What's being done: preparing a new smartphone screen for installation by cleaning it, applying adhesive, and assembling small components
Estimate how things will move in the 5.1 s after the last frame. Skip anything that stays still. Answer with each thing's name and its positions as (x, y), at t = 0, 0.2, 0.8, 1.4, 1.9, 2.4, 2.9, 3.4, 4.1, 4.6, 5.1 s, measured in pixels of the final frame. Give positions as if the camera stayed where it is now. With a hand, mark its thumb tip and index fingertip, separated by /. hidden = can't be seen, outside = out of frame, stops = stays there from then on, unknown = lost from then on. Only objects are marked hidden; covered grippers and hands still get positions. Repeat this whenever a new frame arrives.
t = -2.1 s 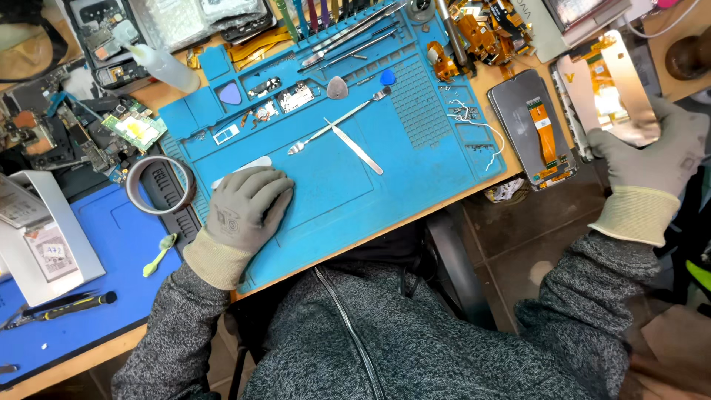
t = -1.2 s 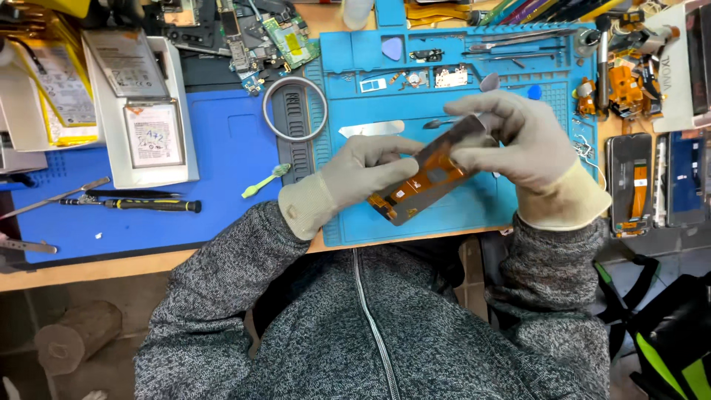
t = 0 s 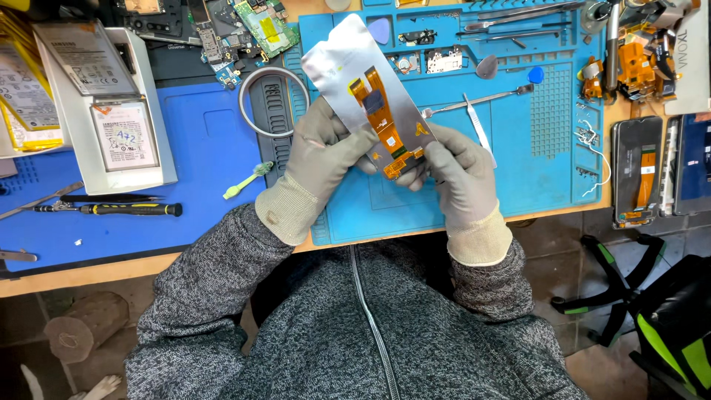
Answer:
phone screen panel with orange flex cable: (368, 98) (364, 97) (384, 103) (369, 90) (344, 91) (334, 81) (360, 96) (378, 113) (367, 102) (361, 98) (325, 87)
left hand: (381, 126)/(370, 109) (379, 118)/(365, 110) (392, 139)/(379, 138) (372, 115)/(362, 126) (388, 141)/(390, 145) (355, 131)/(371, 144) (352, 134)/(360, 167) (371, 132)/(349, 165) (357, 131)/(345, 166) (344, 131)/(339, 167) (320, 133)/(328, 170)
right hand: (422, 150)/(416, 128) (424, 163)/(449, 96) (387, 151)/(391, 143) (390, 165)/(388, 173) (394, 154)/(393, 162) (407, 164)/(410, 167) (370, 160)/(364, 162) (382, 139)/(380, 161) (370, 156)/(369, 157) (364, 160)/(366, 165) (349, 156)/(351, 168)

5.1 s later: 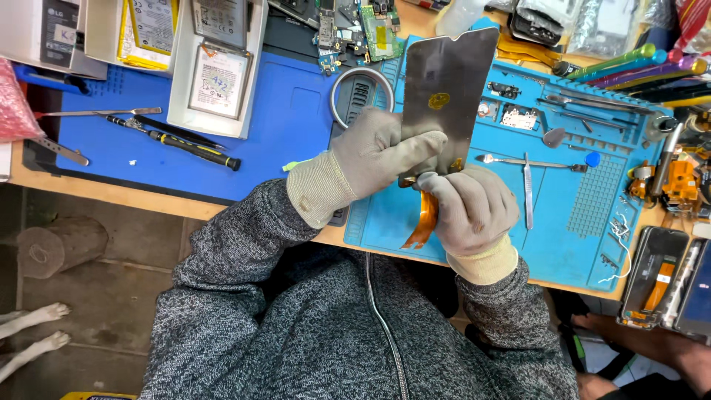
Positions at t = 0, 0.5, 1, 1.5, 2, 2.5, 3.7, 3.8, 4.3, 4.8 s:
phone screen panel with orange flex cable: (443, 102) (471, 104) (467, 100) (463, 97) (459, 94) (458, 81) (477, 99) (480, 98) (474, 99) (469, 99)
left hand: (431, 140)/(416, 175) (446, 166)/(422, 176) (431, 166)/(407, 179) (432, 165)/(408, 182) (434, 154)/(410, 182) (441, 154)/(428, 166) (444, 152)/(428, 177) (442, 153)/(425, 178) (433, 156)/(421, 179) (427, 157)/(419, 178)
right hand: (433, 169)/(428, 181) (449, 156)/(440, 168) (451, 166)/(439, 171) (453, 172)/(440, 173) (454, 171)/(442, 174) (459, 162)/(445, 160) (452, 153)/(443, 162) (454, 151)/(446, 161) (468, 159)/(450, 173) (467, 173)/(449, 181)

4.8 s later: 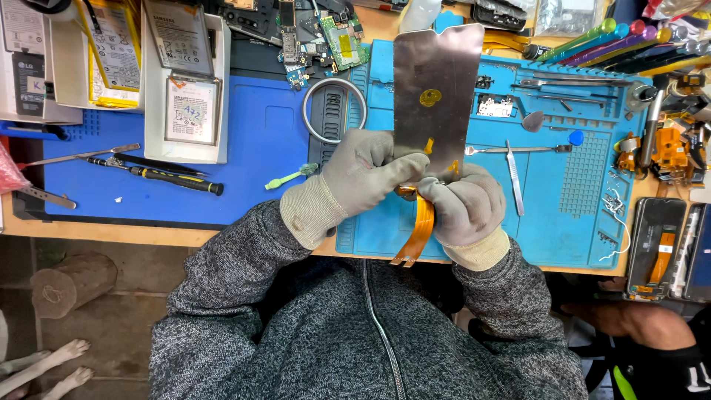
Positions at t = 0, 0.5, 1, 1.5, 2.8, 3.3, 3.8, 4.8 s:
phone screen panel with orange flex cable: (433, 100) (390, 66) (370, 93) (400, 196) (384, 65) (384, 68) (382, 62) (440, 144)
small metal scalpel blade: hidden hidden hidden hidden (427, 173) (427, 167) (429, 173) (443, 194)
left hand: (401, 162)/(397, 183) (410, 138)/(404, 156) (418, 150)/(433, 157) (429, 196)/(432, 140) (383, 138)/(391, 122) (388, 134)/(397, 112) (379, 129)/(394, 107) (411, 172)/(408, 150)
right hand: (442, 173)/(425, 183) (439, 153)/(456, 141) (433, 154)/(424, 164) (468, 144)/(458, 124) (433, 182)/(443, 183) (442, 181)/(456, 176) (442, 179)/(452, 184) (456, 189)/(454, 204)

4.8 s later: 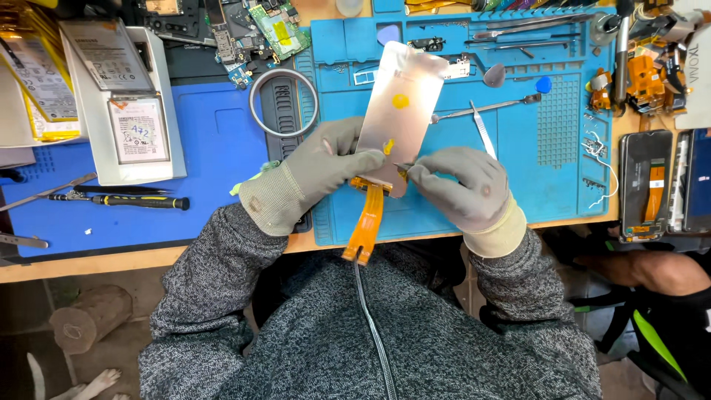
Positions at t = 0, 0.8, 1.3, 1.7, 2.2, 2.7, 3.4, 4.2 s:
phone screen panel with orange flex cable: (399, 117) (374, 94) (383, 99) (376, 90) (358, 73) (406, 112) (431, 103) (432, 101)
small metal scalpel blade: (404, 168) (391, 147) (390, 155) (392, 150) (414, 137) (411, 119) (434, 104) (435, 102)
left hand: (375, 151)/(369, 129) (377, 140)/(373, 140) (382, 143)/(373, 127) (390, 140)/(375, 108) (377, 123)/(370, 115) (391, 144)/(387, 136) (394, 159)/(411, 145) (399, 146)/(397, 153)
right hand: (418, 161)/(417, 176) (483, 157)/(461, 102) (396, 150)/(403, 175) (404, 140)/(398, 161) (418, 132)/(411, 150) (414, 124)/(405, 130) (446, 110)/(435, 115) (445, 107)/(432, 114)

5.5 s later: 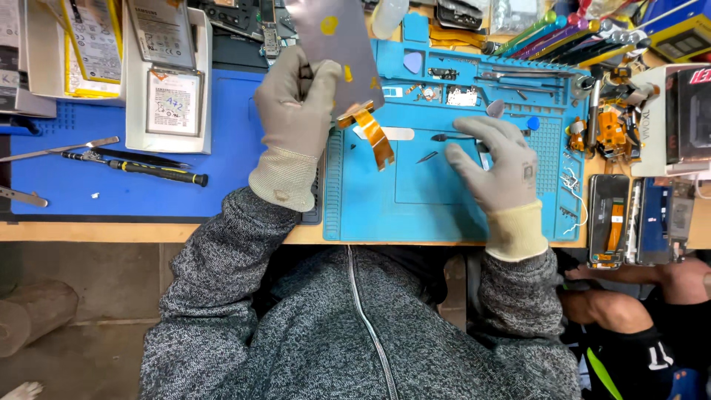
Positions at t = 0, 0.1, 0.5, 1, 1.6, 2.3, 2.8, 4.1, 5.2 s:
phone screen panel with orange flex cable: (336, 47) (321, 41) (306, 17) (313, 19) (365, 43) (397, 67) stops
translucent squeeze bottle with needle tip: (388, 17) (388, 17) (391, 7) outside (505, 53) (476, 67) (461, 74) (452, 74) (451, 75)
left hand: (334, 68)/(321, 90) (316, 60)/(315, 69) (302, 43)/(304, 51) (310, 43)/(308, 45) (357, 63)/(345, 74) (383, 94)/(384, 91) (383, 97)/(377, 98) stops
right hand: (450, 143)/(455, 121) (441, 122)/(448, 90) (375, 20)/outside (433, 1)/outside (519, 64)/(516, 21) (502, 52)/(473, 45) (479, 59)/(454, 53) (467, 55)/(444, 60) (465, 55)/(445, 62)

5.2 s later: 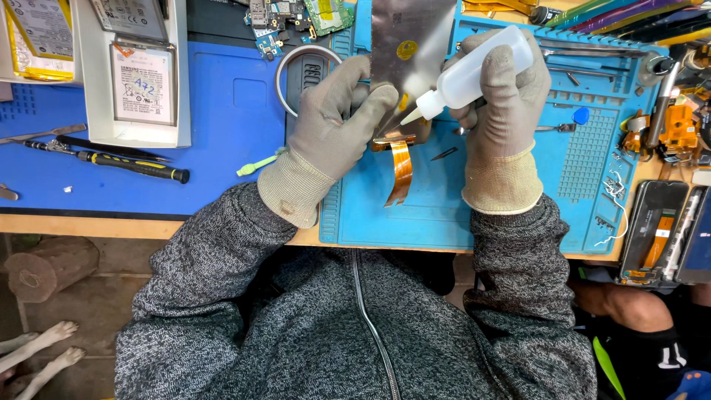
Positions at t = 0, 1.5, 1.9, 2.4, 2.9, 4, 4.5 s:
phone screen panel with orange flex cable: (407, 58) (388, 48) (395, 50) (393, 49) (387, 46) (386, 43) (335, 7)
translucent squeeze bottle with needle tip: (479, 72) (519, 59) (492, 68) (482, 68) (509, 59) (507, 60) (501, 52)
left hand: (390, 92)/(377, 94) (371, 73)/(346, 95) (378, 81)/(357, 95) (378, 79)/(349, 93) (372, 73)/(351, 93) (371, 72)/(346, 93) (330, 39)/(304, 66)
right hand: (500, 50)/(473, 49) (552, 37)/(516, 33) (526, 52)/(487, 42) (505, 47)/(475, 48) (534, 40)/(504, 35) (528, 37)/(503, 28) (502, 74)/(511, 19)

